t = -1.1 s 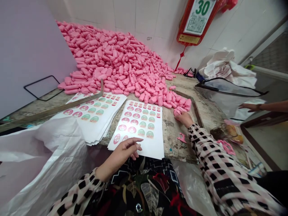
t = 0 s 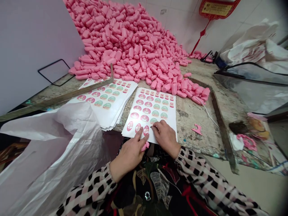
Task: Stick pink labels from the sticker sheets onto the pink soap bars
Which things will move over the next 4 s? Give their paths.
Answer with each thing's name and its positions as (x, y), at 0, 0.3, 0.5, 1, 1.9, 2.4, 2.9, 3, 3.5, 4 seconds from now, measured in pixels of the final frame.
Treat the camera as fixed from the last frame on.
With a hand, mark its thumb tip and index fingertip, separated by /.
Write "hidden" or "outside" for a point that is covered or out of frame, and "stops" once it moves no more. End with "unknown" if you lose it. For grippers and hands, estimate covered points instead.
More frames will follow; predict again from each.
pink soap bar: (144, 146) (145, 148) (145, 147) (143, 148) (132, 150) (129, 139) (130, 139) (130, 139) (131, 142) (154, 144)
pink oval label: (146, 130) (146, 130) (146, 130) (146, 130) (150, 123) (134, 136) (135, 136) (135, 136) (137, 137) (153, 143)
left hand: (143, 147)/(149, 136) (144, 149)/(151, 137) (145, 148)/(151, 136) (145, 148)/(151, 135) (144, 149)/(143, 133) (129, 122)/(142, 126) (130, 122)/(143, 126) (130, 121)/(143, 125) (145, 143)/(144, 128) (160, 160)/(157, 129)
right hand: (154, 127)/(154, 128) (153, 128)/(153, 129) (153, 129)/(153, 130) (151, 129)/(152, 133) (154, 121)/(157, 124) (140, 134)/(144, 135) (139, 135)/(143, 135) (139, 135)/(143, 135) (145, 136)/(146, 137) (152, 144)/(152, 140)

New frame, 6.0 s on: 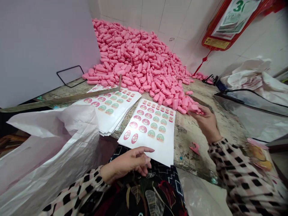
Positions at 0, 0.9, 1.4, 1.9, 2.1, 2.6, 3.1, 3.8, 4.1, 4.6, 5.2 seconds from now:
pink soap bar: hidden (126, 153) (132, 157) (133, 155) (134, 155) (134, 155) (119, 152) (124, 151) (124, 151) (127, 153) (189, 183)
pink oval label: (135, 138) (135, 138) (135, 138) (135, 138) (135, 138) (134, 138) (133, 139) (124, 151) (124, 151) (129, 151) (188, 185)
left hand: (150, 158)/(154, 152) (130, 156)/(133, 147) (129, 159)/(138, 146) (131, 156)/(140, 145) (132, 156)/(140, 143) (132, 156)/(140, 144) (117, 138)/(129, 139) (123, 136)/(134, 140) (123, 136)/(135, 140) (136, 159)/(136, 139) (152, 171)/(155, 156)

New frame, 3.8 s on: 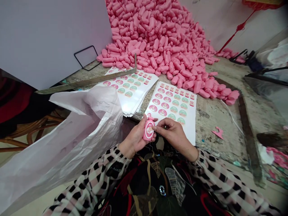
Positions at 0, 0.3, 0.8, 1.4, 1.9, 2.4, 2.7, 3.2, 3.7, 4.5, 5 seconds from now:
pink soap bar: (148, 129) (149, 129) (153, 131) (214, 160) hidden hidden hidden hidden hidden hidden hidden
pink soap bar: hidden hidden hidden hidden hidden (209, 86) (202, 105) (140, 128) (148, 132) stops
pink oval label: (149, 129) (149, 129) (154, 129) (212, 162) hidden hidden hidden hidden hidden hidden hidden
left hand: (147, 116)/(158, 120) (147, 115)/(158, 120) (164, 136)/(158, 119) (178, 148)/(178, 136) (171, 142)/(170, 135) (160, 144)/(160, 137) (170, 135)/(171, 130) (150, 128)/(149, 124) (147, 134)/(152, 124) stops
right hand: (156, 127)/(157, 129) (155, 127)/(157, 129) (161, 127)/(163, 124) (214, 159)/(211, 155) (217, 132)/(212, 132) (204, 96)/(203, 93) (203, 107)/(201, 107) (160, 124)/(156, 123) (156, 116)/(156, 117) (156, 118)/(156, 119) (154, 118)/(154, 120)

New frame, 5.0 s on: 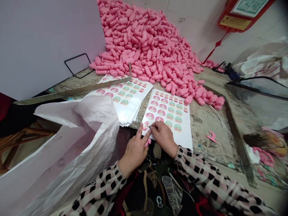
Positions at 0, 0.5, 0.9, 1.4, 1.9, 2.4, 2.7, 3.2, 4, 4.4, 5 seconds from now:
pink soap bar: (148, 142) (148, 143) (148, 143) (139, 142) (147, 137) stops
pink oval label: (145, 125) (145, 126) (145, 126) (152, 122) (149, 137) stops
left hand: (146, 143)/(151, 130) (146, 143)/(151, 130) (146, 144)/(151, 130) (147, 140)/(145, 129) (144, 121)/(157, 126) (145, 121)/(156, 126) (145, 121)/(156, 125) (147, 122)/(156, 125) (149, 124)/(157, 127) (148, 123)/(157, 129) (157, 149)/(156, 132)
right hand: (152, 127)/(152, 129) (149, 126)/(153, 128) (148, 123)/(152, 126) (156, 123)/(160, 125) (155, 137)/(159, 138) (154, 138)/(157, 139) (154, 138)/(156, 138) (153, 139)/(156, 139) (154, 139)/(157, 139) (154, 140)/(157, 140) (157, 139)/(159, 138)

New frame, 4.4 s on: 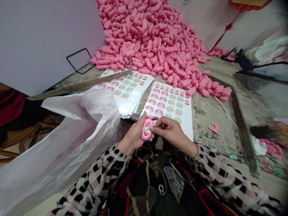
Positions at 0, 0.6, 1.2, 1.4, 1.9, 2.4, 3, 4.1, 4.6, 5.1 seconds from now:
pink soap bar: (147, 129) (146, 128) (153, 133) (157, 136) (215, 161) hidden hidden hidden hidden hidden
pink oval label: (147, 129) (147, 128) (154, 133) (158, 137) (214, 163) hidden hidden hidden hidden hidden
partly used sticker sheet: (167, 107) (167, 107) (167, 107) (167, 107) (167, 107) (167, 107) (167, 107) (168, 106) (168, 104) (161, 107)
left hand: (147, 114)/(156, 120) (154, 138)/(155, 123) (159, 139)/(162, 123) (164, 140)/(165, 125) (170, 141)/(173, 134) (163, 142)/(165, 137) (160, 144)/(162, 139) (165, 115)/(163, 112) (164, 104)/(162, 100) (150, 106)/(147, 99)
right hand: (152, 129)/(156, 130) (155, 128)/(157, 128) (156, 124)/(154, 130) (160, 130)/(157, 132) (209, 156)/(209, 159) (196, 150)/(192, 139) (185, 142)/(177, 133) (192, 124)/(191, 122) unknown

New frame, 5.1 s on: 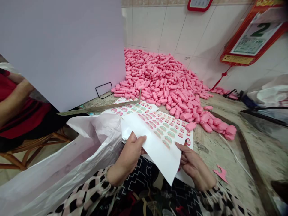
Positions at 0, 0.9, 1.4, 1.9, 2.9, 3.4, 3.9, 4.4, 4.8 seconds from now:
pink soap bar: (191, 126) (191, 126) (191, 126) (191, 126) (191, 126) (191, 126) (182, 132) (169, 141) (165, 156)
partly used sticker sheet: (160, 138) (151, 122) (141, 119) (132, 117) stops
left hand: (148, 137)/(148, 130) (131, 142)/(129, 134) (123, 141)/(121, 134) (123, 142)/(120, 133) (123, 143)/(119, 132) (127, 147)/(126, 135) (141, 156)/(147, 149) (161, 144)/(163, 140) (167, 145)/(170, 147)
right hand: (176, 143)/(181, 149) (165, 122)/(166, 119) unknown

